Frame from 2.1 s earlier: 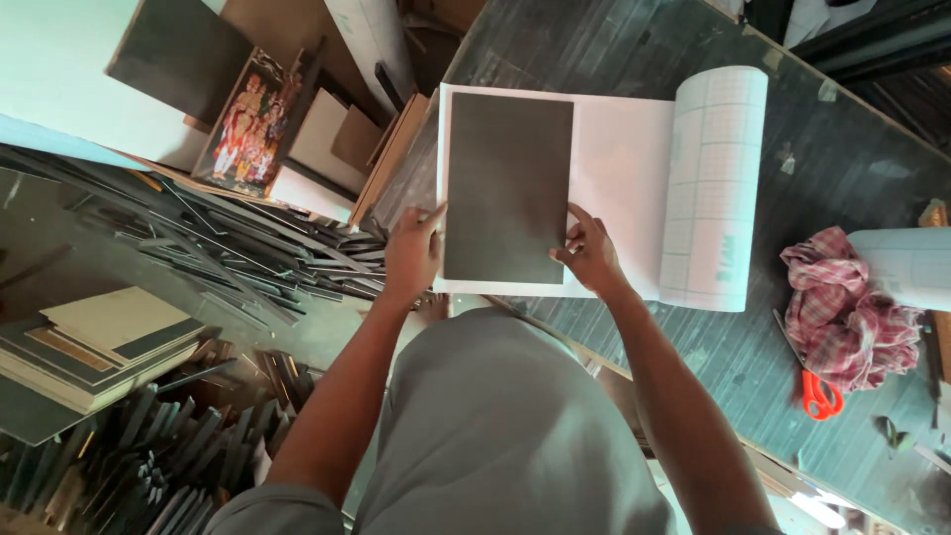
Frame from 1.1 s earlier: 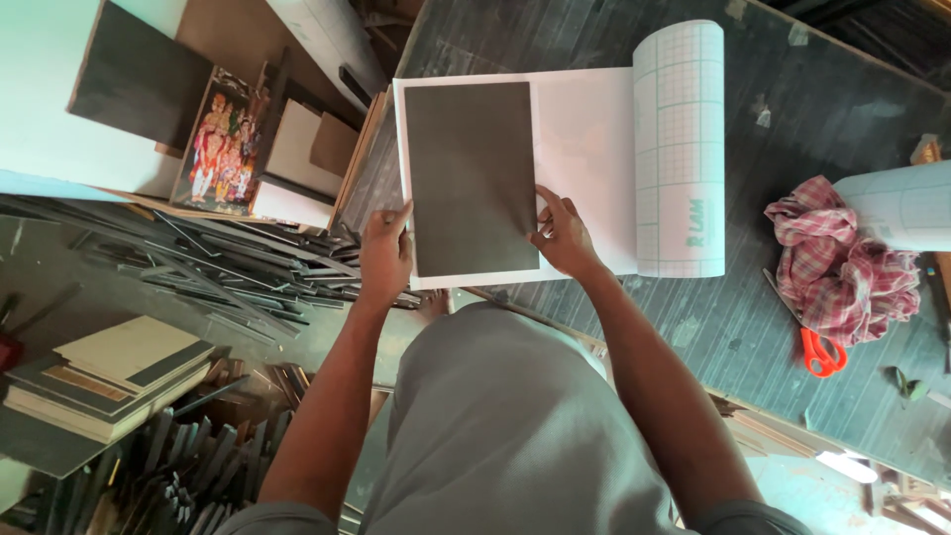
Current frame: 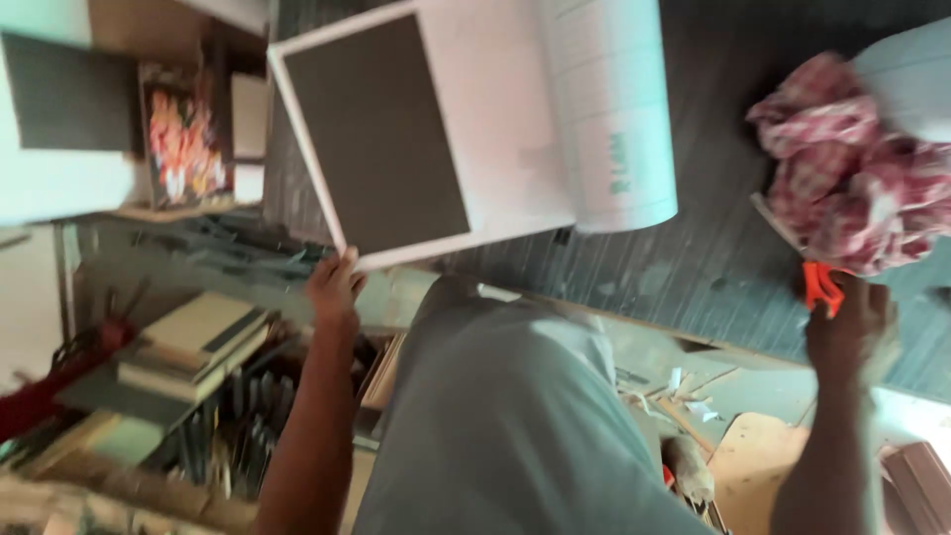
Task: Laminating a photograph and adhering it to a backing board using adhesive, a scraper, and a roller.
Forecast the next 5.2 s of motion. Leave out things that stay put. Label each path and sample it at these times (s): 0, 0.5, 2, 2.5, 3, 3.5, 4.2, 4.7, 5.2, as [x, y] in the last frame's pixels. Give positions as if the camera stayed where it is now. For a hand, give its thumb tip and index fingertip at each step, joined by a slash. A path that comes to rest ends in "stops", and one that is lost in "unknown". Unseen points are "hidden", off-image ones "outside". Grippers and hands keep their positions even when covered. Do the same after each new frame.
photo board with dark back: [377, 137] [380, 130] [364, 152] [351, 154] [366, 164] [381, 151] stops
laminating film sheet with white grid backing: [380, 140] [379, 136] [362, 160] [349, 159] [367, 167] [385, 153] stops
short roll of laminating film: [609, 104] [609, 104] [609, 104] [609, 104] [609, 104] [609, 104] outside outside outside
orange-handled scissors: [811, 270] [651, 357] [487, 291] [461, 183] [448, 22] [744, 140] [709, 200] stops
left hand: [350, 251]/[346, 257] [351, 243]/[355, 247] [432, 227]/[434, 215] [422, 226]/[427, 216] [429, 240]/[438, 241] [507, 260]/[480, 212] [560, 139]/[504, 50] outside [488, 51]/outside
right hand: [826, 303]/[836, 282] [658, 383]/[651, 364] [494, 315]/[488, 317] [473, 198]/[470, 212] [457, 46]/[453, 57] [734, 183]/[748, 181] [649, 59]/outside outside [456, 49]/outside

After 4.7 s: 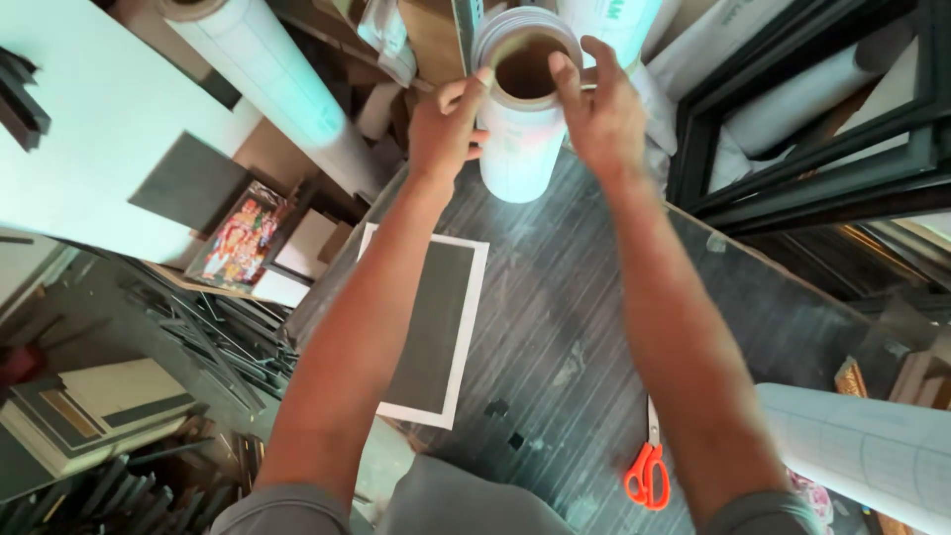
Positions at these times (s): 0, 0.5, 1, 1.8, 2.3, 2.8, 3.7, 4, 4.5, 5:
photo board with dark back: [431, 330] [431, 330] [398, 320] [404, 307] hidden hidden hidden hidden hidden hidden
laminating film sheet with white grid backing: [434, 333] [434, 333] [402, 323] [405, 312] [468, 349] [469, 362] [460, 355] stops
short roll of laminating film: [523, 113] [497, 179] [497, 179] [497, 179] [497, 179] [497, 179] hidden hidden hidden hidden
orange-handled scissors: [651, 453] [651, 453] [651, 453] [651, 453] [649, 434] [658, 477] [616, 517] [618, 516] [604, 490] [604, 482]
left hand: [485, 78]/[484, 85] [514, 322]/[494, 254] [343, 337]/[318, 322] [362, 333]/[355, 329] [420, 393]/[432, 382] [426, 431]/[445, 413] [538, 459]/[558, 409] [539, 455]/[562, 404] [537, 418]/[552, 381] [377, 327]/[340, 303]
right hand: [555, 67]/[580, 46] [498, 314]/[506, 250] [415, 394]/[436, 351] [405, 426]/[427, 375] [642, 453]/[658, 432] [648, 464]/[659, 448] [586, 480]/[571, 447] [585, 480]/[574, 448] [547, 453]/[562, 439] [543, 434]/[565, 438]

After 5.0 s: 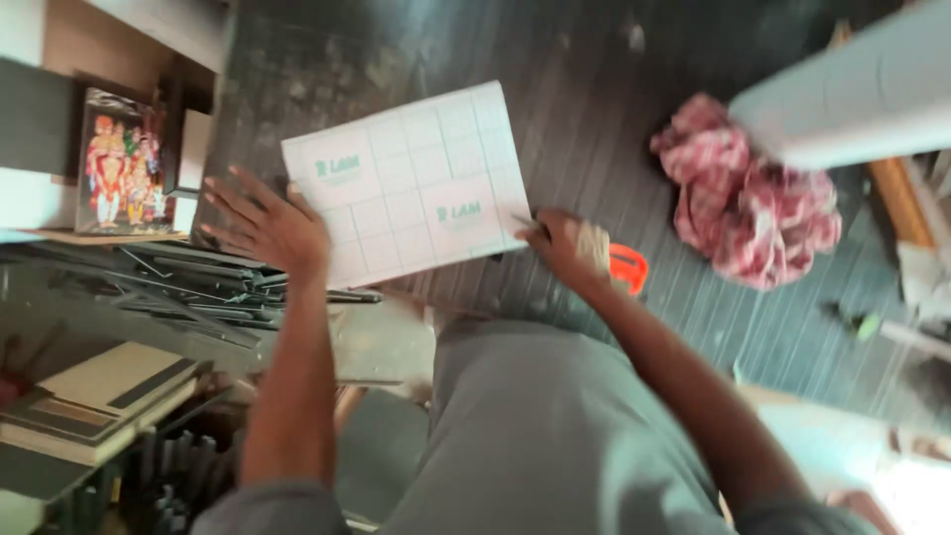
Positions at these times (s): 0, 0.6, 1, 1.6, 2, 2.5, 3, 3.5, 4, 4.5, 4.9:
orange-handled scissors: [594, 254] [622, 265] [623, 266] [622, 267] [623, 266] [617, 267] [622, 271] [620, 265] [615, 244] [599, 180] [600, 165]
left hand: [295, 189]/[232, 172] [523, 255]/[533, 200] [522, 252]/[529, 200] [523, 239]/[492, 144] [527, 241]/[491, 139] [529, 241]/[491, 139] [520, 236]/[516, 227] [525, 235]/[518, 232] [523, 239]/[519, 233] [524, 247]/[522, 240] [500, 197]/[486, 122]
right hand: [518, 234]/[544, 232] [564, 242]/[558, 223] [558, 250]/[555, 234] [552, 252]/[549, 236] [555, 251]/[547, 236] [556, 246]/[544, 229] [555, 249]/[551, 233] [551, 246]/[543, 229] [546, 223]/[531, 203] [524, 155]/[518, 137] [519, 140]/[517, 130]

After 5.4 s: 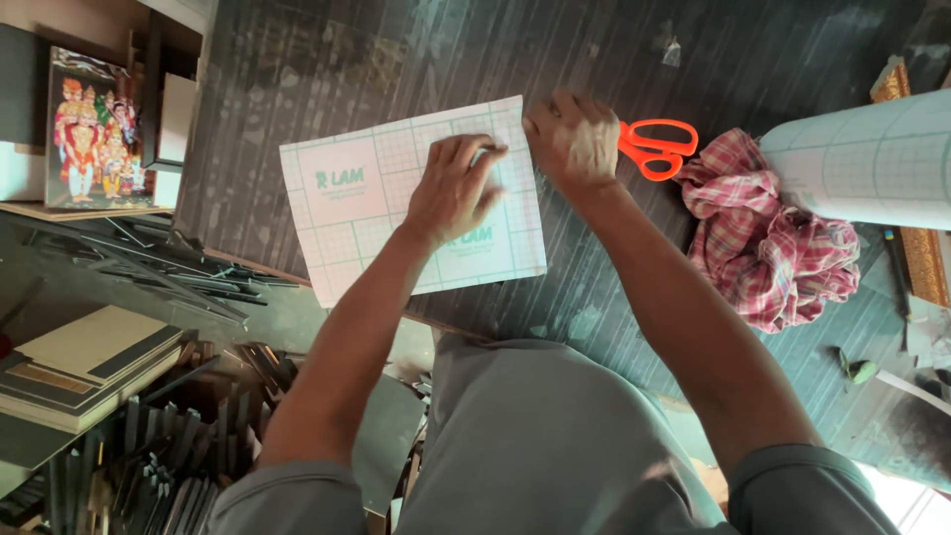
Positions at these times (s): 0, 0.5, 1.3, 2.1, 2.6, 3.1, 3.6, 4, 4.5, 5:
laminating film sheet with white grid backing: [413, 201] [411, 205] [406, 207] [410, 208] [408, 209] [412, 218] [394, 224] [321, 250] [112, 288] [375, 240]
orange-handled scissors: [618, 140] [637, 267] [665, 266] stops
left hand: [507, 206]/[504, 149] [520, 131]/[505, 134] [506, 121]/[497, 129] [520, 223]/[520, 198] [508, 138]/[500, 98] [358, 202]/[301, 160] [463, 266]/[432, 200] [356, 264]/[297, 184] [30, 353]/outside [433, 130]/[417, 110]
right hand: [527, 113]/[540, 119] [547, 279]/[556, 274] [534, 264]/[532, 214] [526, 261]/[524, 217] [536, 284]/[531, 250] [531, 278]/[533, 285] [525, 280]/[522, 279] [434, 292]/[442, 286] outside [488, 284]/[495, 288]

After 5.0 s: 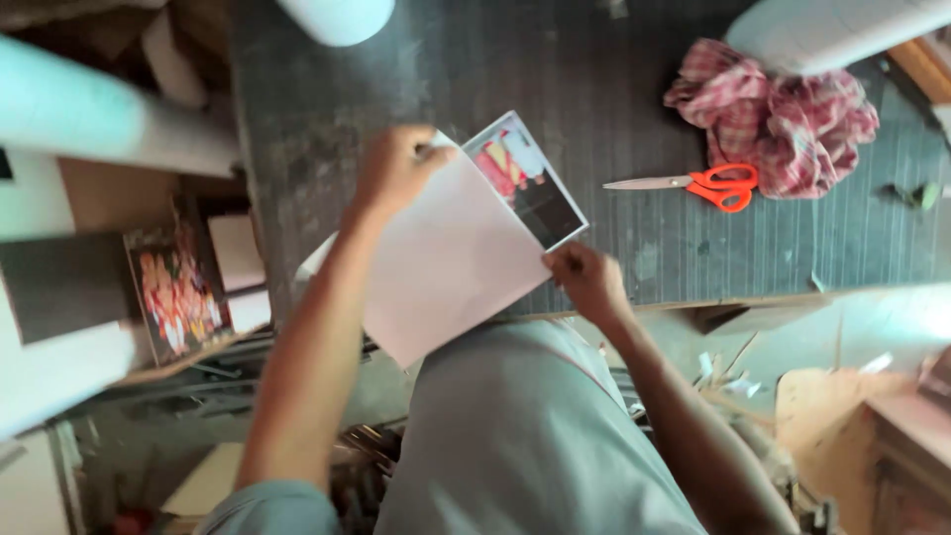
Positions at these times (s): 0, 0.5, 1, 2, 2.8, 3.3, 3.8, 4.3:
laminating film sheet with white grid backing: [438, 260] [483, 222] [482, 222] [482, 220] [484, 221] [481, 222] [477, 218] [473, 218]
left hand: [452, 148]/[431, 140] [507, 118]/[491, 115] [508, 118]/[497, 117] [505, 118]/[491, 113] [505, 116]/[488, 111] [507, 122]/[490, 112] [562, 221]/[566, 183] [531, 196]/[540, 160]
right hand: [546, 258]/[551, 260] [584, 224]/[590, 237] [588, 222]/[591, 237] [586, 223]/[591, 238] [584, 242]/[585, 199] [595, 263]/[592, 220] [593, 258]/[594, 222] [592, 254]/[593, 219]

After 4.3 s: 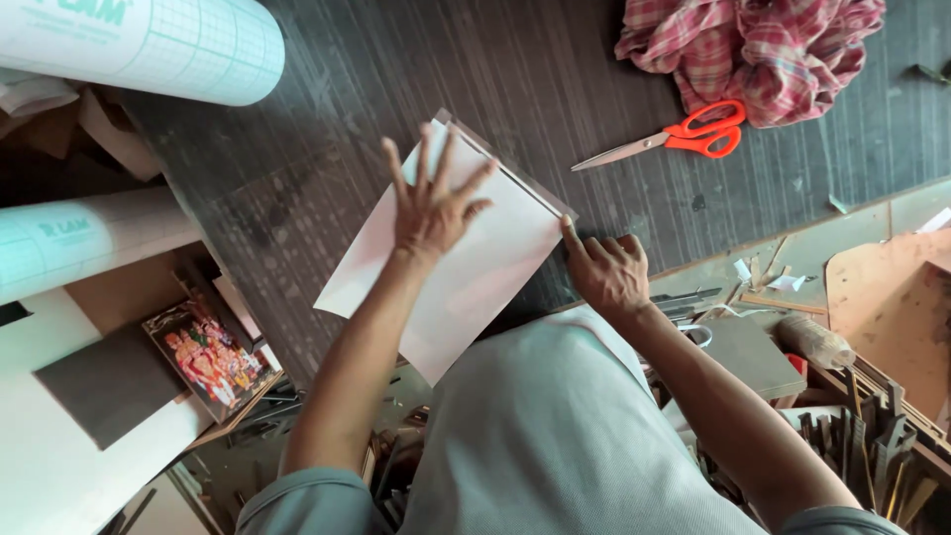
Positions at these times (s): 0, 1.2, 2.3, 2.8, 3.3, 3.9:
laminating film sheet with white grid backing: [443, 250] [390, 221] hidden [482, 228] [557, 308] [789, 366]
left hand: [497, 208]/[496, 165] [389, 120]/[346, 82] unknown
right hand: [575, 252]/[566, 219] [451, 205]/[458, 132] [506, 362]/[515, 302] [576, 284]/[587, 277] [633, 375]/[627, 361] [754, 473]/[743, 450]

